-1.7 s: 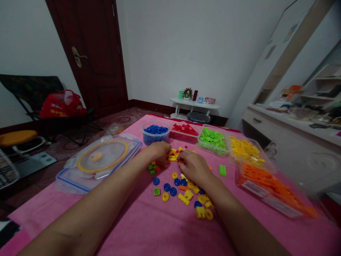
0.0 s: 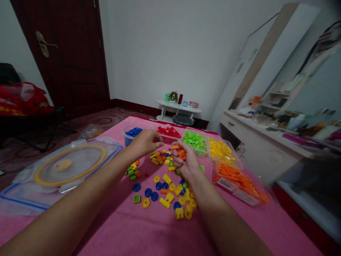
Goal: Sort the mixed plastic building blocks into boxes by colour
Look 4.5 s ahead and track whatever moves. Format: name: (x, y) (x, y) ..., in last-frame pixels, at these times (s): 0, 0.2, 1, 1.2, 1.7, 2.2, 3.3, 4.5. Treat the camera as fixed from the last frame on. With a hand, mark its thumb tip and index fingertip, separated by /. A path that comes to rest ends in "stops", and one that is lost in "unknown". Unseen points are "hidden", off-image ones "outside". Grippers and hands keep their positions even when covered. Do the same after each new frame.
handful of orange blocks: (180, 152) (217, 149) (232, 174) hidden hidden hidden hidden hidden
left hand: (163, 144)/(162, 145) (163, 144)/(161, 145) (159, 147)/(159, 148) (152, 152)/(155, 152) (139, 172)/(142, 165) (159, 157)/(161, 156) (157, 152)/(161, 154) (175, 149)/(179, 146)
right hand: (177, 141)/(174, 147) (215, 137)/(215, 140) (237, 172)/(234, 172) (229, 167)/(226, 166) (167, 162)/(157, 154) (175, 165)/(169, 164) (177, 146)/(176, 140) unknown

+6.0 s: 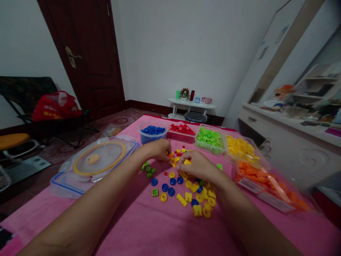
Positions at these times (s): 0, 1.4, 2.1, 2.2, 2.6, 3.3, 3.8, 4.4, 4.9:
bunch of blue wheels: (170, 188) (170, 188) (167, 186) (171, 176) (177, 177) (176, 146) hidden hidden hidden
left hand: (168, 161)/(167, 160) (182, 158)/(184, 154) (179, 156)/(182, 154) stops
right hand: (180, 167)/(184, 170) (229, 156)/(229, 157) (171, 187)/(163, 184) (175, 179)/(167, 176) (180, 178)/(174, 178) (172, 149)/(173, 144) (171, 146)/(170, 145) (205, 182)/(202, 183) (196, 192)/(191, 191)

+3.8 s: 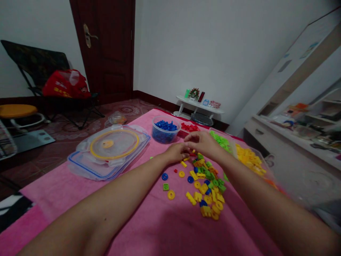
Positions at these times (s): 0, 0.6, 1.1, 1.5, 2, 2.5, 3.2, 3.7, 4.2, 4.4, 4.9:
few blue pieces: hidden hidden (207, 189) (210, 186) (205, 202) (185, 126) hidden hidden hidden hidden hidden
few small blue blocks: hidden hidden hidden hidden hidden hidden (200, 173) hidden hidden hidden (210, 152)
left hand: (189, 156)/(192, 154) (189, 156)/(191, 154) (188, 156)/(191, 154) (189, 156)/(191, 154) (188, 156)/(191, 154) (189, 156)/(192, 154) (188, 156)/(191, 154) (188, 155)/(191, 154) (188, 156)/(191, 155) (187, 155)/(191, 154) (190, 148)/(197, 147)
right hand: (187, 145)/(185, 144) (216, 186)/(212, 186) (208, 194)/(201, 193) (210, 190)/(204, 187) (211, 206)/(206, 207) (183, 129)/(182, 127) (201, 176)/(199, 172) (203, 158)/(202, 159) (197, 155)/(195, 156) (199, 156)/(198, 157) (215, 148)/(209, 147)

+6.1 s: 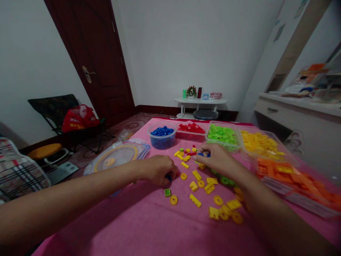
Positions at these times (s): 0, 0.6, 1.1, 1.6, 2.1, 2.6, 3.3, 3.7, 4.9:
few small blue blocks: (203, 154) (201, 165) (164, 128) hidden hidden hidden hidden hidden hidden
left hand: (169, 182)/(172, 182) (200, 149)/(208, 156) (168, 111)/(174, 118) (182, 115)/(187, 122) (199, 150)/(201, 146) (192, 151)/(197, 153) (191, 163)/(198, 159) (192, 159)/(195, 155) (203, 165)/(206, 155)
right hand: (195, 156)/(202, 159) (215, 127)/(197, 138) (188, 146)/(181, 153) (134, 179)/(135, 171) (205, 188)/(203, 168) (193, 173)/(196, 158) (234, 168)/(228, 167) (222, 171)/(211, 164) unknown

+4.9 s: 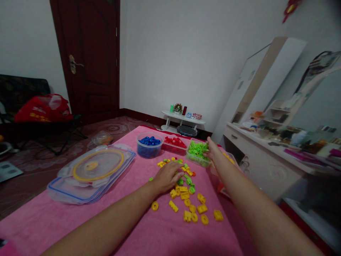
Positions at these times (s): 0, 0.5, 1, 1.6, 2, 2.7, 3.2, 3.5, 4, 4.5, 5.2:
handful of green blocks: hidden hidden hidden (189, 181) (188, 174) (186, 169) (182, 177) (202, 153) (192, 152) hidden hidden
left hand: (184, 174)/(186, 167) (186, 175)/(188, 173) (185, 176)/(187, 176) (185, 183)/(186, 179) (180, 168)/(182, 171) (176, 156)/(177, 159) (184, 160)/(188, 162) (163, 150)/(167, 155) (162, 152)/(165, 159) unknown

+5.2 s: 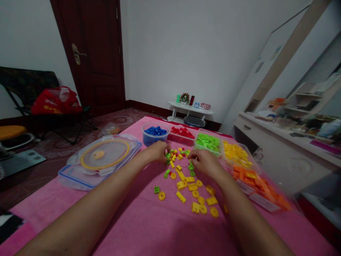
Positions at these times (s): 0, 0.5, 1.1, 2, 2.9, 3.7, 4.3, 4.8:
green square block: (157, 190) (157, 190) (157, 190) (157, 190) (157, 190) (165, 175) hidden hidden
long yellow block: (181, 197) (181, 197) (181, 197) (181, 197) (175, 190) hidden hidden hidden
few green blocks: (191, 166) (192, 171) (189, 154) (207, 145) hidden hidden hidden hidden
heap of yellow blocks: (198, 198) (198, 198) (198, 198) (198, 198) (186, 184) (187, 166) (184, 174) (184, 174)
left hand: (165, 161)/(170, 159) (168, 165)/(174, 164) (186, 155)/(195, 150) (172, 156)/(176, 156) (171, 152)/(174, 151) (169, 149)/(171, 147) (175, 162)/(175, 160) (167, 171)/(171, 169)
right hand: (193, 162)/(187, 160) (195, 175)/(191, 175) (191, 147)/(183, 151) (209, 126)/(206, 130) (182, 191)/(184, 169) (163, 180)/(160, 177) (188, 162)/(185, 158) (198, 150)/(197, 147)

